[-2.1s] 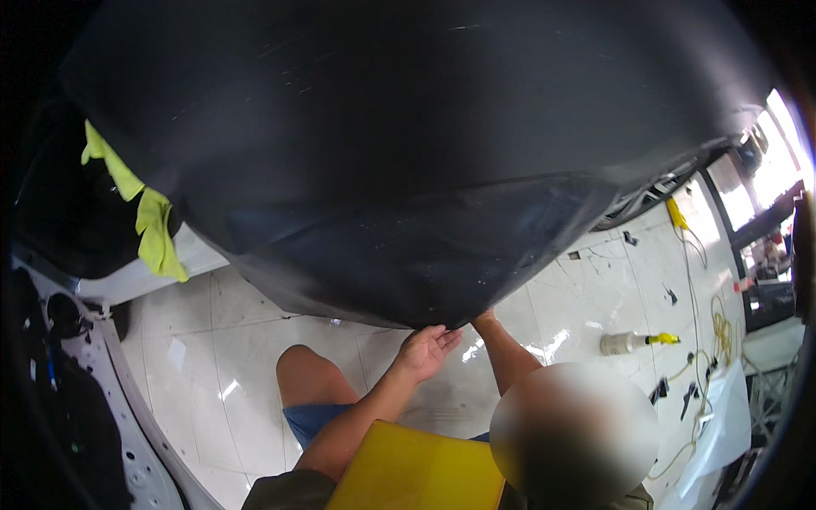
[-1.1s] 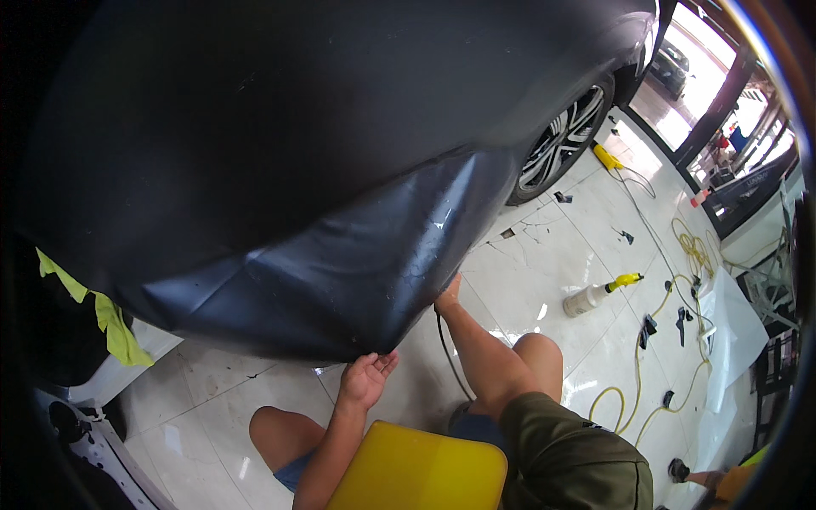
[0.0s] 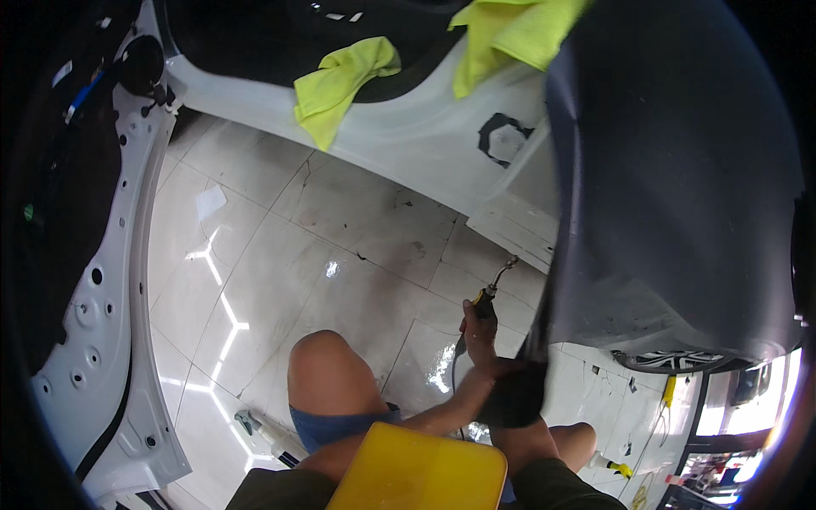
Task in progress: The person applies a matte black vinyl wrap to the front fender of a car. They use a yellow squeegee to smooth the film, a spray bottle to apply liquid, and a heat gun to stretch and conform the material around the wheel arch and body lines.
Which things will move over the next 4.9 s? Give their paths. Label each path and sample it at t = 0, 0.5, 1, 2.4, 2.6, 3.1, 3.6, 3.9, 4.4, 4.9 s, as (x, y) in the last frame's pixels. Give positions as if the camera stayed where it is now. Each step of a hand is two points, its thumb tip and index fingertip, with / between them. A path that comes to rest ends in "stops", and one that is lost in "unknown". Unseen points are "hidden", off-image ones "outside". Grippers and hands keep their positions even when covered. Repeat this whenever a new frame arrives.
matte black vinyl wrap sheet: (663, 217) (619, 220) (588, 206) (575, 161) (563, 161) (540, 144) (552, 144) (580, 160) (625, 197) (645, 227)
yellow squeegee: (421, 472) (421, 472) (421, 472) (421, 472) (421, 472) (421, 472) (421, 472) (421, 472) (415, 293) (465, 262)
black torch wand with metal nozzle and hose: (485, 300) (479, 313) (473, 324) (558, 393) stops
left hand: (511, 385)/(515, 371) (466, 348)/(467, 343) (442, 295)/(442, 295) (614, 282)/(638, 296) (531, 251)/(560, 262) (420, 207)/(414, 190) (432, 210)/(426, 205) (437, 215)/(433, 206) (437, 210)/(431, 205) (444, 216)/(437, 211)
right hand: (464, 302)/(468, 308) (441, 315)/(447, 312) (469, 318)/(476, 315) (697, 330)/(695, 334) (662, 300)/(666, 311) (687, 295)/(687, 311) (647, 274)/(661, 292) (505, 189)/(561, 203) (549, 261)/(558, 202) (505, 234)/(511, 204)

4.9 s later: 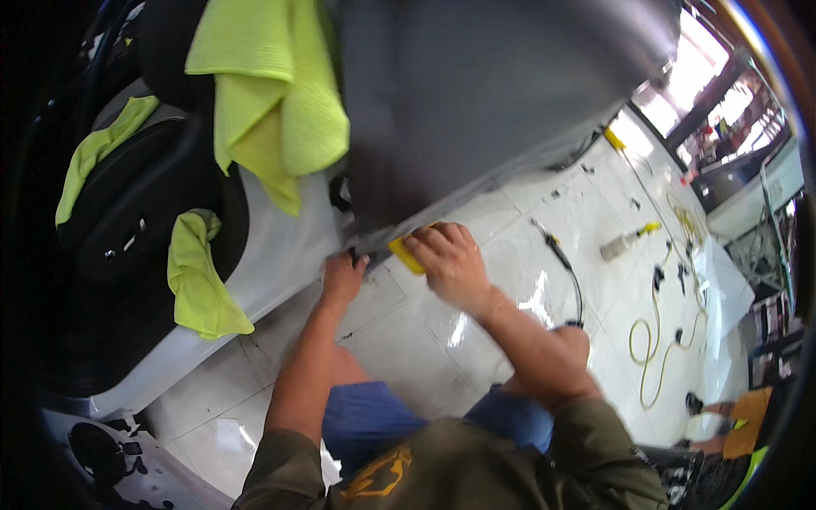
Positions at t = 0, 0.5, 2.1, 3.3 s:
matte black vinyl wrap sheet: (491, 89) (431, 99) (429, 73) (429, 73)
yellow squeegee: (407, 254) (406, 274) (568, 81) (601, 75)
left hand: (366, 255)/(358, 256) (354, 261)/(343, 259) (316, 270)/(309, 244) outside
right hand: (434, 242)/(417, 224) (443, 260)/(428, 245) (570, 112)/(570, 87) (619, 93)/(625, 83)

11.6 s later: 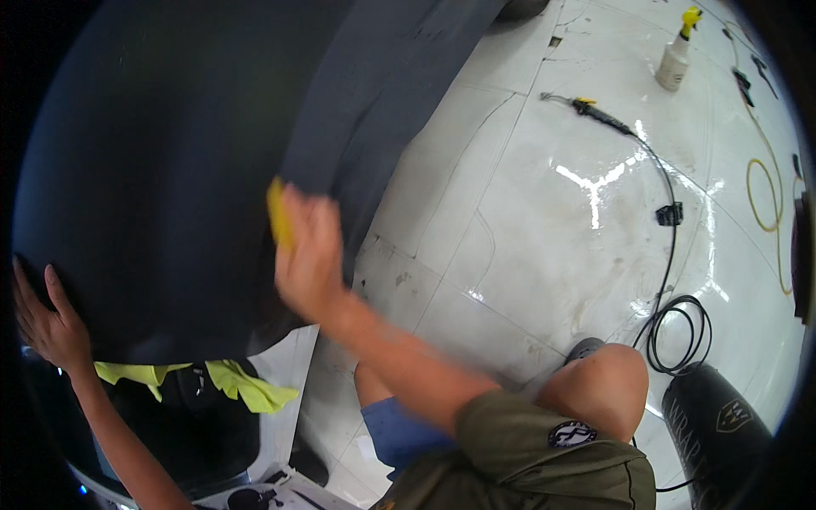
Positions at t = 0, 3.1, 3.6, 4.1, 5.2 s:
yellow squeegee: (281, 214) (331, 265) (302, 272) (321, 204) (325, 101)
right hand: (293, 223)/(295, 184) (314, 273)/(318, 263) (300, 276)/(301, 259) (315, 213)/(320, 180) (338, 95)/(344, 63)

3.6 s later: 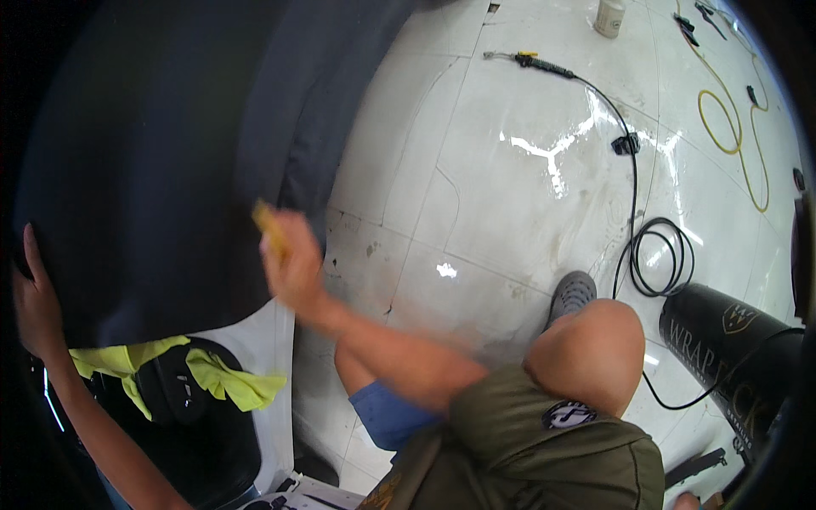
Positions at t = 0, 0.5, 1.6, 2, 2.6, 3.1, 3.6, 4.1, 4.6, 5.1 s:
matte black vinyl wrap sheet: (179, 153) (179, 153) (179, 153) (179, 153) (179, 153) (179, 153) (179, 153) (179, 153) (179, 153) (251, 45)
yellow squeegee: (270, 228) (285, 150) (287, 51) (271, 62) outside outside outside (461, 7) outside (585, 22)
right hand: (268, 233)/(269, 214) (280, 160)/(283, 128) (298, 46)/(302, 20) (283, 74)/(276, 33) outside outside outside outside outside (585, 14)/(590, 16)

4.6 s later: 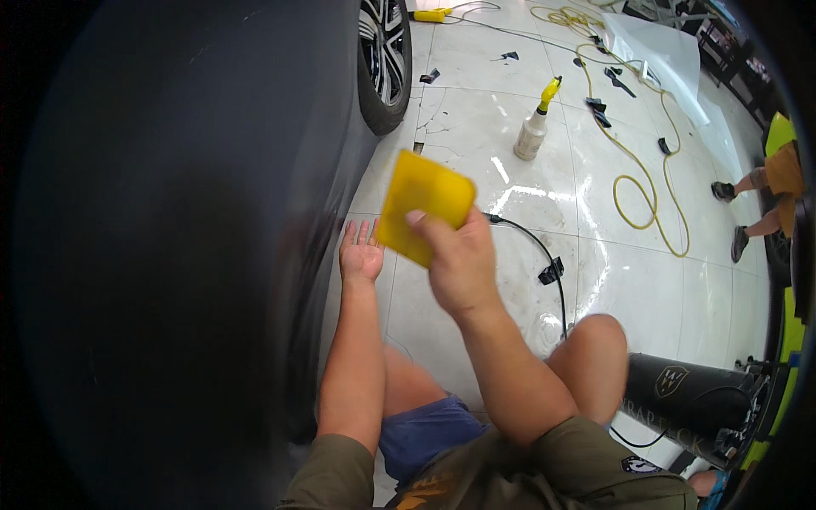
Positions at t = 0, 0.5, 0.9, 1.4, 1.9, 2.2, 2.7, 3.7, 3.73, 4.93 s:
matte black vinyl wrap sheet: (185, 249) (234, 205) (271, 191) (277, 201) (246, 230) (235, 247) (217, 228) (195, 205) (199, 198) (238, 107)
yellow squeegee: (425, 207) (513, 206) (392, 212) (276, 280) (280, 286) (286, 292) (330, 176) (308, 185) (302, 187) (363, 81)
left hand: (353, 218)/(362, 209) (341, 214)/(352, 211) (373, 219)/(383, 215) (388, 223)/(401, 225) (375, 222)/(389, 223) (371, 215)/(385, 215) (368, 218)/(380, 218) (347, 225)/(353, 223) (346, 224)/(353, 223) (254, 234)/(257, 204)
right hand: (415, 214)/(413, 191) (514, 199)/(517, 191) (388, 218)/(389, 204) (270, 300)/(279, 254) (288, 274)/(291, 258) (294, 281)/(295, 266) (314, 197)/(317, 186) (327, 174)/(326, 165) (316, 181)/(319, 166) (346, 100)/(346, 89)

